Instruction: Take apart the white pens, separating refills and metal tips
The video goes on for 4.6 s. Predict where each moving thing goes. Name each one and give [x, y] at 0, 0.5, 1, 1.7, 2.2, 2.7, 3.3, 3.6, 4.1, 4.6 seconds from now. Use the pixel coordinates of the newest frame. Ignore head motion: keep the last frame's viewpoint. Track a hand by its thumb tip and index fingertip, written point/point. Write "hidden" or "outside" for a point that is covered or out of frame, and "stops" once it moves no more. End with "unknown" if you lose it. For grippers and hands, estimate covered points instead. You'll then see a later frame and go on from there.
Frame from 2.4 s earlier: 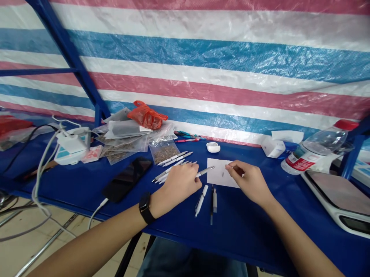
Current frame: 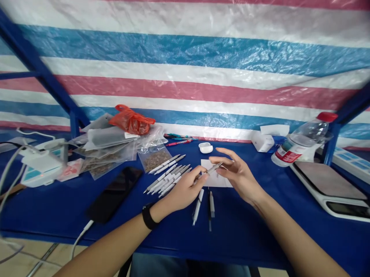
white pen barrel: [203, 174] [203, 174] [205, 171] [210, 170] [202, 177] [198, 170] [199, 171] [199, 173] [198, 176] [191, 203]
gray pen grip with metal tip: [215, 167] [214, 168] [215, 163] [218, 162] [234, 152] [217, 204] [215, 203] stops
black ink refill: hidden hidden hidden hidden [218, 165] [211, 161] [213, 163] [214, 164] [218, 165] [210, 202]
left hand: [209, 175]/[208, 181] [209, 174]/[209, 181] [211, 173]/[209, 182] [214, 169]/[210, 183] [211, 174]/[213, 182] [207, 168]/[210, 176] [206, 170]/[208, 178] [208, 172]/[209, 180] [206, 174]/[205, 182] [202, 185]/[196, 193]
right hand: [214, 168]/[214, 151] [216, 168]/[217, 152] [215, 166]/[215, 154] [214, 164]/[214, 164] [239, 148]/[240, 142] [212, 195]/[213, 188] [223, 160]/[230, 168] [217, 166]/[225, 177] [226, 154]/[228, 161] [201, 180]/[216, 196]

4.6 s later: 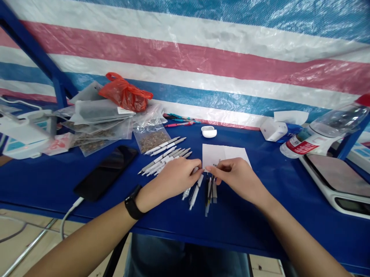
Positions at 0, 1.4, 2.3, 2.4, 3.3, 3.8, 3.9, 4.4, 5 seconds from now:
white pen barrel: [188, 189] [188, 197] stops
black ink refill: [210, 190] [203, 198] stops
white pen barrel: hidden [184, 167] [206, 158] [208, 163] [208, 163] [209, 165] [209, 165] [209, 167] [208, 180]
gray pen grip with metal tip: hidden [194, 159] [219, 148] [221, 154] [222, 154] [225, 155] [224, 156] [227, 157] [283, 137]
left hand: [202, 170]/[195, 179] [181, 167]/[180, 170] [213, 156]/[207, 166] [215, 160]/[213, 168] [214, 162]/[211, 170] [218, 163]/[216, 172] [218, 163]/[216, 172] [217, 165]/[220, 175] [217, 174]/[226, 185]
right hand: [202, 165]/[217, 184] [215, 157]/[227, 175] [223, 151]/[227, 157] [225, 148]/[227, 151] [224, 154]/[224, 136] [224, 153]/[226, 139] [221, 154]/[222, 145] [229, 158]/[228, 143] [287, 125]/[291, 123]

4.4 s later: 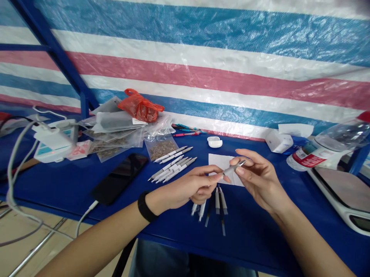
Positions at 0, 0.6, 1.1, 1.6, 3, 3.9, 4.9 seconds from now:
white pen barrel: [217, 176] [217, 188] [213, 174] [202, 164] [191, 195] [194, 191] [194, 191]
gray pen grip with metal tip: [234, 168] [286, 152] [254, 166] [238, 178] [239, 194] [228, 202] [228, 202]
black ink refill: hidden [238, 174] [230, 165] [220, 154] [212, 207] stops
white pen barrel: hidden hidden hidden hidden hidden [184, 168] [211, 160]
gray pen grip with metal tip: hidden hidden hidden hidden hidden [192, 163] [230, 160]
left hand: [224, 176]/[228, 185] [225, 184]/[233, 195] [218, 173]/[223, 181] [209, 160]/[213, 164] [204, 174]/[203, 179] [188, 167]/[188, 167] [214, 164]/[211, 161]
right hand: [236, 169]/[234, 155] [289, 141]/[292, 138] [251, 152]/[251, 160] [225, 167]/[232, 176] [214, 175]/[222, 184] [216, 184]/[225, 192] [238, 151]/[235, 169]

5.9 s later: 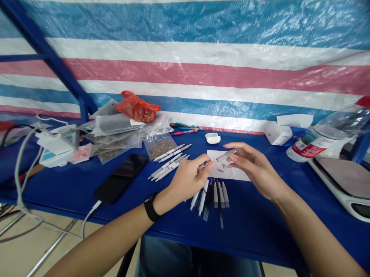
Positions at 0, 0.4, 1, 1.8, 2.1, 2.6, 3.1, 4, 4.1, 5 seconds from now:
white pen barrel: [209, 163] [209, 165] [211, 164] [213, 167] [212, 170] [209, 167] [205, 165] [204, 165] [205, 165] [202, 164]
gray pen grip with metal tip: [225, 155] [225, 158] [226, 158] [228, 162] [227, 164] [231, 157] [243, 150] [239, 191] [233, 195] [230, 195]
black ink refill: hidden hidden hidden hidden hidden [218, 162] [223, 156] [223, 157] [223, 157] [217, 158]
left hand: [213, 164]/[207, 173] [213, 165]/[207, 174] [211, 163]/[205, 174] [218, 166]/[220, 176] [219, 167]/[216, 179] [215, 162]/[221, 172] [212, 161]/[219, 169] [213, 162]/[217, 170] [213, 162]/[217, 170] [208, 161]/[209, 167]
right hand: [226, 156]/[223, 150] [224, 158]/[223, 151] [223, 160]/[223, 149] [227, 165]/[227, 157] [223, 165]/[223, 156] [229, 159]/[231, 152] [244, 144]/[246, 140] [229, 189]/[235, 183] [226, 191]/[231, 185] [221, 161]/[236, 175]

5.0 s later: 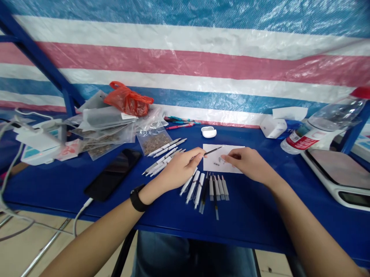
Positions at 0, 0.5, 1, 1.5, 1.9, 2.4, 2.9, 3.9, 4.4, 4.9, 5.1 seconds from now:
white pen barrel: [198, 157] [203, 160] [190, 164] [190, 165] [184, 180] stops
black ink refill: [213, 151] [215, 153] [224, 158] [206, 186] [203, 192] stops
white pen barrel: hidden hidden hidden hidden [174, 156] [172, 160] [200, 145] [201, 151] stops
gray pen grip with metal tip: hidden hidden hidden hidden [182, 152] [181, 154] [213, 140] [214, 145] [216, 149] stops
left hand: [203, 154]/[205, 160] [207, 158]/[206, 167] [193, 157]/[192, 164] [195, 163]/[194, 168] [178, 153]/[178, 156] [170, 162]/[170, 163] [196, 149]/[200, 146] [203, 155]/[202, 159] [205, 157]/[206, 157] stops
right hand: [217, 154]/[232, 167] [221, 148]/[219, 149] [234, 142]/[233, 147] [210, 162]/[213, 173] [218, 154]/[218, 163] [218, 151]/[220, 160] [207, 139]/[213, 162] [212, 143]/[212, 145] [213, 145]/[215, 136] stops

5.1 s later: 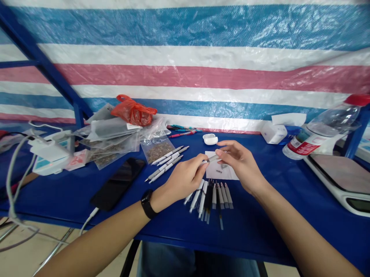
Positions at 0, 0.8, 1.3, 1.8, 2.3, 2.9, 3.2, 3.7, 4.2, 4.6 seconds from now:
white pen barrel: [203, 162] [200, 162] [198, 159] [198, 161] [198, 160] [199, 165] [199, 162] [191, 167] [186, 180] [186, 180]
gray pen grip with metal tip: [215, 157] [235, 152] [235, 161] [231, 163] [214, 194] stops
black ink refill: hidden [213, 156] [210, 153] [211, 155] [209, 155] [211, 161] [215, 155] [208, 195] [208, 199] [208, 199]
left hand: [206, 165]/[208, 166] [205, 163]/[209, 164] [201, 160]/[203, 161] [202, 162]/[203, 163] [200, 162]/[201, 163] [204, 166]/[205, 168] [202, 163]/[202, 166] [194, 168]/[191, 174] [177, 163]/[174, 164] [173, 166]/[172, 164]
right hand: [214, 152]/[217, 146] [233, 143]/[235, 138] [226, 155]/[232, 154] [222, 159]/[227, 157] [215, 188]/[217, 182] [212, 159]/[214, 162] [222, 145]/[227, 152] [204, 175]/[214, 182] [216, 154]/[226, 164] [218, 151]/[226, 162]

